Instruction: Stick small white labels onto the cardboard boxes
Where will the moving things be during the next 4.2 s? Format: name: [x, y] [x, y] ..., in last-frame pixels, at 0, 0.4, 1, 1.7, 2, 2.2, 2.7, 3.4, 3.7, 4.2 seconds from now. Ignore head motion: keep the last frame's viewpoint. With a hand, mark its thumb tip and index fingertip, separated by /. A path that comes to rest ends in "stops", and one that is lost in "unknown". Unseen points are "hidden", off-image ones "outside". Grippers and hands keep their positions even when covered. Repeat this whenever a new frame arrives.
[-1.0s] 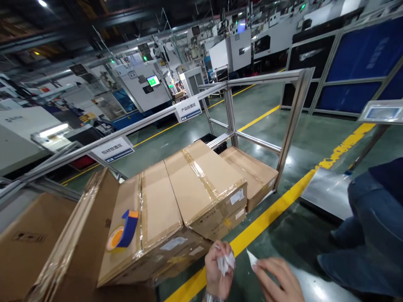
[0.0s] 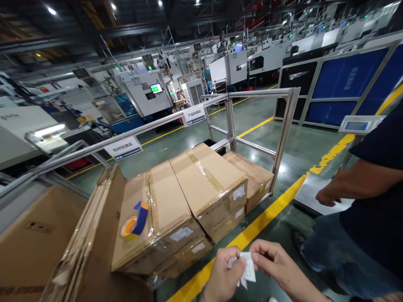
small white label: [249, 267] [244, 267] [246, 288] [241, 294] [242, 297] [239, 274] [255, 248] [251, 230] [250, 226] [243, 226]
crumpled white label backing papers: [234, 267] [232, 268] [225, 271] [222, 284] [224, 286] [226, 289] [214, 262] [236, 249] [242, 245] [238, 229]
left hand: [245, 255]/[246, 269] [240, 258]/[240, 264] [240, 267]/[241, 277] [235, 278]/[237, 284] [236, 278]/[237, 281] [234, 275]/[239, 280] [220, 251]/[223, 262] [250, 238]/[253, 240] [244, 234]/[243, 228] [240, 226]/[242, 227]
right hand: [249, 251]/[255, 266] [243, 252]/[247, 264] [242, 272]/[247, 281] [237, 280]/[243, 287] [240, 277]/[247, 289] [240, 270]/[247, 282] [260, 241]/[261, 250] [250, 230]/[255, 242] [251, 225]/[256, 236] [243, 225]/[247, 230]

